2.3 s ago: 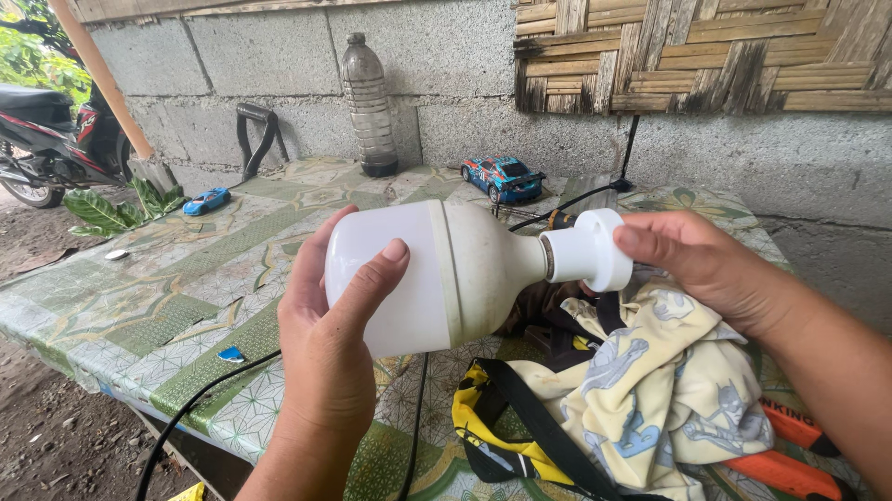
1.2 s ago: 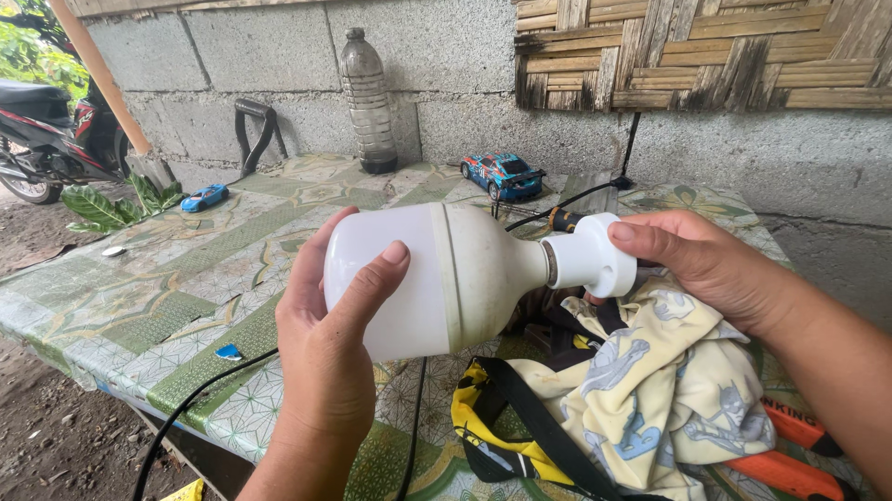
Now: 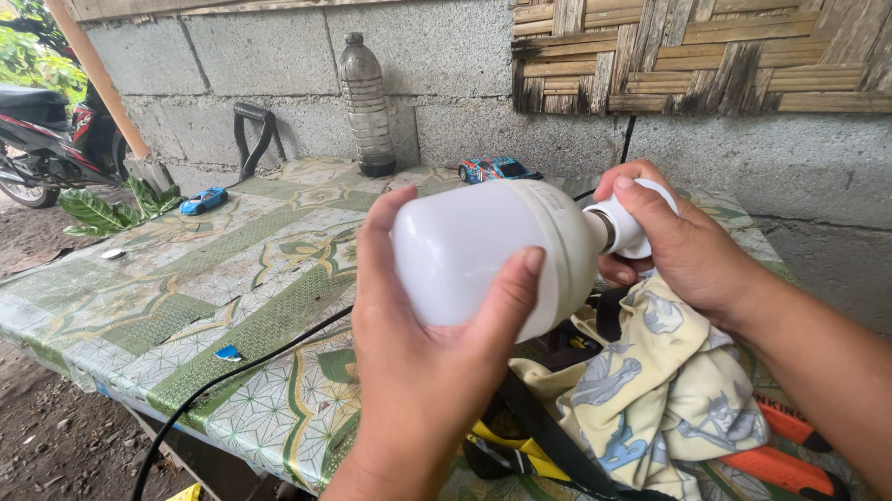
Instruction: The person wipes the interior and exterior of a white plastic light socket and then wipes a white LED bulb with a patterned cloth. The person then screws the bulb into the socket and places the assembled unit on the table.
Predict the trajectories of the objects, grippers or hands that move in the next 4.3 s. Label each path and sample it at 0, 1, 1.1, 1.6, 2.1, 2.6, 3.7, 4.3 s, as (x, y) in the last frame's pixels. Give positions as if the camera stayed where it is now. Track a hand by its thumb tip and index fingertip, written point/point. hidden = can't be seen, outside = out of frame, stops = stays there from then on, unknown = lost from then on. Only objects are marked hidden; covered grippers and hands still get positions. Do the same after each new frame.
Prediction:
white LED bulb: (491, 257) (510, 299) (467, 277) (511, 288) (555, 300) (571, 292) (553, 347) (564, 369)
white plastic light socket: (634, 220) (610, 219) (540, 181) (545, 164) (595, 185) (652, 170) (454, 176) (457, 199)
cream patterned cloth with dark trim: (655, 379) (655, 379) (655, 379) (616, 330) (643, 396) (644, 386) (659, 319) (609, 272)
left hand: (527, 262)/(412, 193) (482, 270)/(497, 271) (457, 265)/(451, 259) (556, 302)/(448, 264) (613, 356)/(486, 287) (585, 311)/(507, 264) (494, 194)/(524, 206) (496, 185)/(518, 239)
right hand: (624, 183)/(601, 203) (647, 187)/(587, 218) (610, 224)/(582, 235) (595, 152)/(594, 155) (600, 212)/(593, 212) (644, 191)/(608, 208) (590, 206)/(574, 192) (557, 269)/(540, 268)

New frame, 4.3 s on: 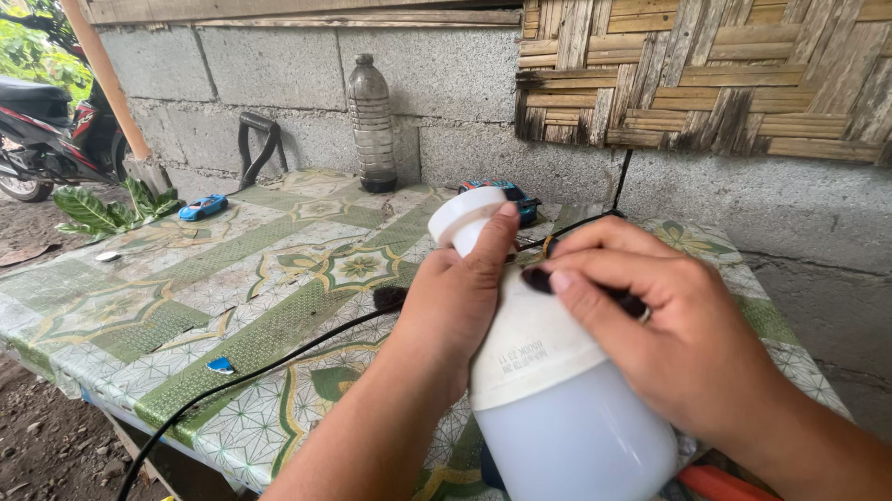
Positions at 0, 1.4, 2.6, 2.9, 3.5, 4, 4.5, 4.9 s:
white LED bulb: (564, 390) (512, 327) (490, 271) (466, 255) (439, 213) (476, 205) (401, 186) (340, 176)
white plastic light socket: (467, 220) (380, 306) (361, 314) (347, 312) (338, 246) (399, 227) (361, 219) (340, 217)
cream patterned cloth with dark trim: (620, 299) (618, 424) (604, 395) (587, 400) (598, 367) (608, 366) (594, 376) (600, 362)
left hand: (506, 209)/(523, 261) (423, 277)/(480, 277) (389, 276)/(446, 257) (371, 269)/(429, 250) (428, 155)/(455, 179) (525, 159)/(520, 184) (475, 292)/(440, 276) (351, 209)/(302, 180)
right hand: (563, 292)/(545, 291) (605, 299)/(575, 246) (588, 250)/(575, 204) (562, 310)/(536, 252) (636, 269)/(613, 259) (632, 276)/(615, 261) (620, 277)/(602, 264) (624, 279)/(607, 264)

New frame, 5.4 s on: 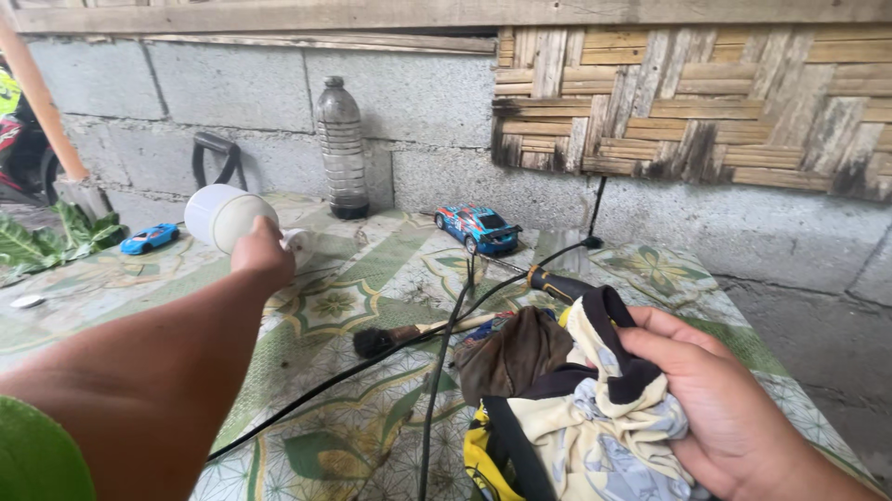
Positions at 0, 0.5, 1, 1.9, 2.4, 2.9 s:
white LED bulb: (227, 218) (284, 197) (534, 185) (569, 231) stops
white plastic light socket: (295, 246) (309, 224) (504, 239) (500, 262) stops
cream patterned cloth with dark trim: (602, 411) (598, 406) (610, 424) (607, 429) (610, 446) (606, 433)
black electrical cord with stripped ends: (439, 359) (439, 359) (439, 359) (439, 359) (371, 358) (623, 284)
left hand: (291, 249)/(273, 231) (295, 224)/(292, 216) (485, 233)/(487, 213) (477, 290)/(462, 282) (415, 281)/(412, 298) (577, 410)/(573, 423)
right hand: (617, 333)/(588, 317) (617, 327)/(596, 315) (622, 330)/(602, 316) (615, 333)/(599, 324) (609, 348)/(600, 326) (614, 341)/(584, 335)

